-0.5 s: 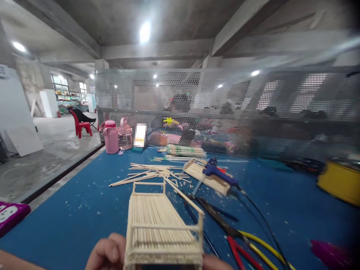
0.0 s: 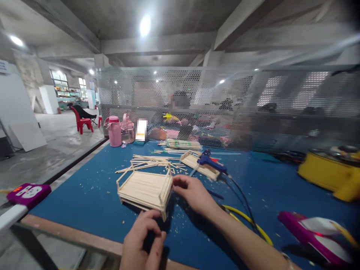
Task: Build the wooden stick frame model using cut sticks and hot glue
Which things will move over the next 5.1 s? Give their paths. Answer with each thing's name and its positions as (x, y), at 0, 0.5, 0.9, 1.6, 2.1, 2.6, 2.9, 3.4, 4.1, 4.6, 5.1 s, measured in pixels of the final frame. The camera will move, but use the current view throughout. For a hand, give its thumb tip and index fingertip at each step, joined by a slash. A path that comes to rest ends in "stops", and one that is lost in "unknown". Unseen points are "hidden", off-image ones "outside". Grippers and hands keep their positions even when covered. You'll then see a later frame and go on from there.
left hand: (158, 230)/(160, 236) (122, 208)/(121, 196) (124, 199)/(126, 195) (117, 195)/(119, 180) (125, 150)/(127, 156) (130, 158)/(131, 163) (129, 156)/(131, 162) (133, 160)/(132, 162) (132, 160)/(133, 168) (132, 161)/(134, 170) (128, 198)/(128, 189)
right hand: (173, 189)/(168, 185) (185, 197)/(181, 191) (176, 202)/(175, 203) (206, 197)/(202, 195) (168, 159)/(165, 161) (166, 160)/(164, 162) (166, 159)/(165, 159) (182, 151)/(178, 151) (214, 208)/(220, 202) (179, 206)/(182, 201) (167, 182)/(172, 191)

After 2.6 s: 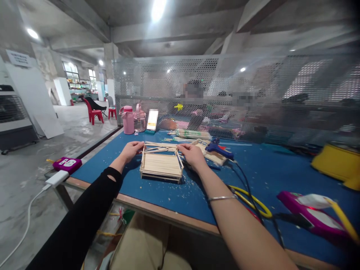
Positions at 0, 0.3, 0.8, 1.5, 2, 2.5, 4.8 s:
left hand: (145, 142)/(146, 147) (145, 141)/(146, 146) (148, 144)/(147, 146) (148, 144)/(147, 152) (148, 144)/(148, 153) (146, 170)/(145, 166) (159, 158)/(157, 157)
right hand: (177, 145)/(175, 147) (178, 144)/(176, 145) (193, 137)/(189, 138) (219, 186)/(225, 183) (187, 181)/(190, 179) (177, 164)/(182, 172) (195, 157)/(183, 148)

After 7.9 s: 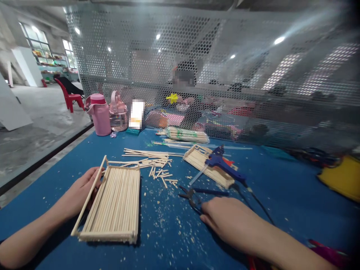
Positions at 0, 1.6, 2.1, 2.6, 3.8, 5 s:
blue-handled cutting pliers: (196, 202) (203, 212) stops
small bunch of long wooden sticks: hidden hidden (130, 164) (127, 159) (120, 147) (123, 149)
left hand: (107, 169)/(107, 172) (110, 169)/(111, 174) (107, 169)/(108, 173) (109, 171)/(111, 173) (107, 161)/(109, 162) (107, 162)/(109, 163)
right hand: (203, 217)/(210, 225) (171, 168)/(161, 165) (164, 164)/(159, 165) (162, 158)/(159, 156) (165, 152)/(163, 156) (164, 157)/(162, 160)

